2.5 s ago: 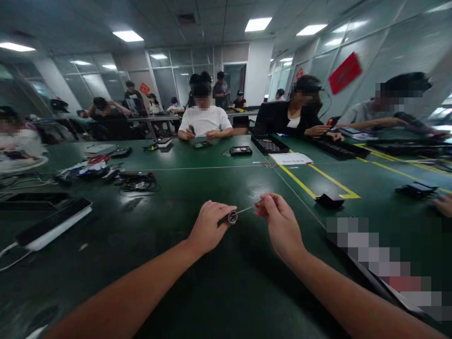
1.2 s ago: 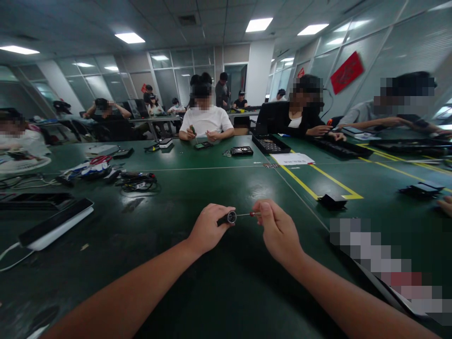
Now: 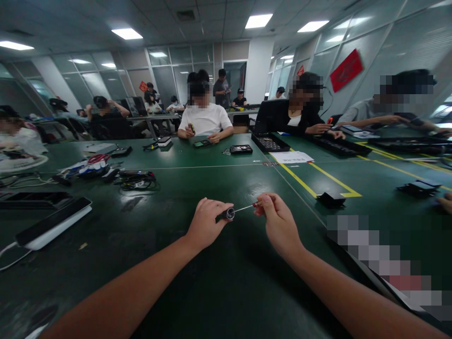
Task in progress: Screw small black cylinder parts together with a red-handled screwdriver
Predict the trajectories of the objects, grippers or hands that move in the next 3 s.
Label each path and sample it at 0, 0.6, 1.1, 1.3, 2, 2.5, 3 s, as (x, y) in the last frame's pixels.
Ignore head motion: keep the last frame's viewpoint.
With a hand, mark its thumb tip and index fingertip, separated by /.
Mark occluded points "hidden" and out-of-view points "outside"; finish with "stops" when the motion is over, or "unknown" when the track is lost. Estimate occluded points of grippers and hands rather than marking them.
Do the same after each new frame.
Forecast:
black cylinder with silver rim: (227, 214) (226, 215) (226, 214) (225, 215) (222, 210) (215, 202) (221, 211)
left hand: (229, 218)/(234, 206) (227, 216)/(233, 206) (226, 216)/(231, 207) (226, 217)/(230, 209) (226, 217)/(226, 207) (227, 204)/(224, 203) (227, 215)/(230, 210)

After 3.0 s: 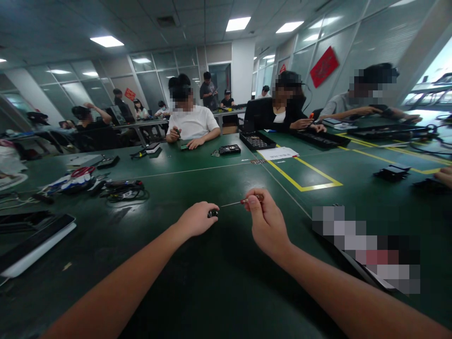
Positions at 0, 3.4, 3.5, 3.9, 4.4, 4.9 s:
red-handled screwdriver: (243, 202) (237, 206) (237, 205) (240, 205) (244, 208) (238, 212)
black cylinder with silver rim: hidden hidden (83, 237) (187, 210) (219, 219) (218, 218)
right hand: (250, 196)/(245, 199) (241, 201)/(237, 204) (241, 200)/(237, 203) (242, 200)/(240, 201) (247, 200)/(243, 205) (235, 212)/(232, 214)

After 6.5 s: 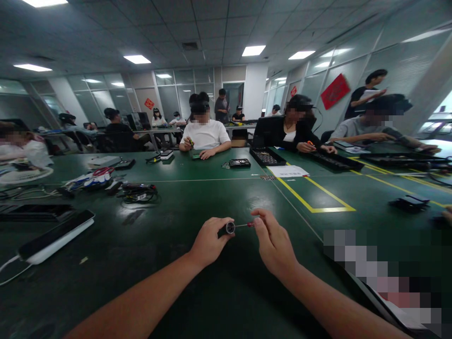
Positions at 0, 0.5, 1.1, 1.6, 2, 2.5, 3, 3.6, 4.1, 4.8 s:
right hand: (257, 218)/(250, 217) (255, 219)/(246, 220) (254, 222)/(246, 218) (254, 219)/(250, 218) (263, 205)/(258, 214) (258, 212)/(253, 215) (257, 214)/(250, 219) (256, 218)/(248, 220) (261, 208)/(258, 215) (259, 213)/(254, 215)

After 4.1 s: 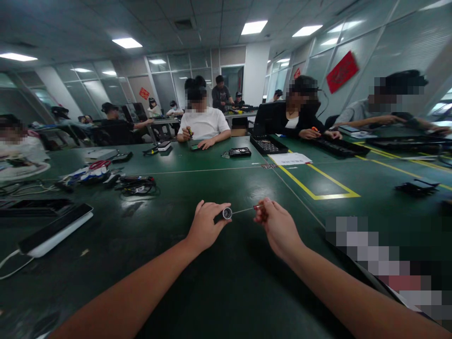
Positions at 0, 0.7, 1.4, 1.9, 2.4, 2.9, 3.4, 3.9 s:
right hand: (262, 196)/(258, 203) (259, 201)/(253, 203) (251, 205)/(248, 205) (254, 204)/(250, 207) (255, 206)/(249, 205) (264, 196)/(257, 202) (256, 205)/(248, 211) (257, 205)/(250, 213)

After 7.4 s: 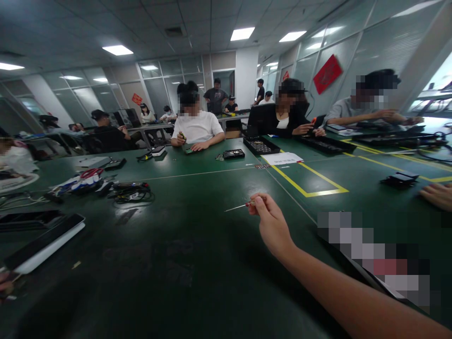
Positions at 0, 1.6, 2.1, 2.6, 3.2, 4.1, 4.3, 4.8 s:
red-handled screwdriver: (248, 204) (246, 207) (244, 217) (243, 202) (242, 205) (241, 212) (242, 210) (238, 215)
black cylinder with silver rim: hidden hidden hidden (49, 251) (204, 205) (218, 218) stops
right hand: (256, 196)/(250, 199) (252, 198)/(246, 203) (246, 201)/(242, 209) (237, 216)/(230, 207) (237, 214)/(231, 207) (246, 207)/(243, 207) (249, 205)/(246, 205) (242, 215)/(237, 214)

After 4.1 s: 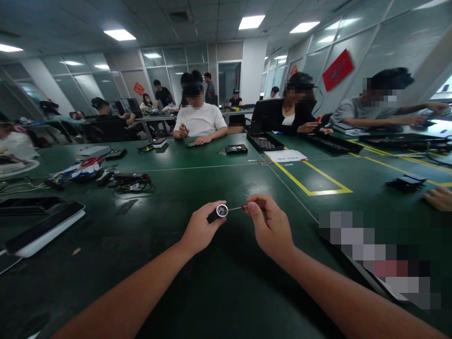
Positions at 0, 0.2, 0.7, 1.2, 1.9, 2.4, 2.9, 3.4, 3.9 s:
black cylinder with silver rim: (219, 212) (218, 211) (218, 210) (220, 216) (223, 219) (224, 220) (224, 217) (221, 215) (220, 214)
left hand: (223, 218)/(227, 202) (223, 217)/(225, 201) (221, 215)/(225, 201) (222, 220)/(228, 207) (226, 223)/(232, 211) (225, 224)/(231, 212) (224, 220)/(232, 209) (224, 219)/(228, 205) (223, 219)/(227, 204)
right hand: (250, 202)/(246, 203) (252, 200)/(249, 200) (244, 210)/(239, 209) (242, 209)/(239, 210) (249, 207)/(241, 207) (252, 204)/(242, 202) (257, 192)/(251, 200) (253, 194)/(249, 198) (253, 199)/(244, 204)

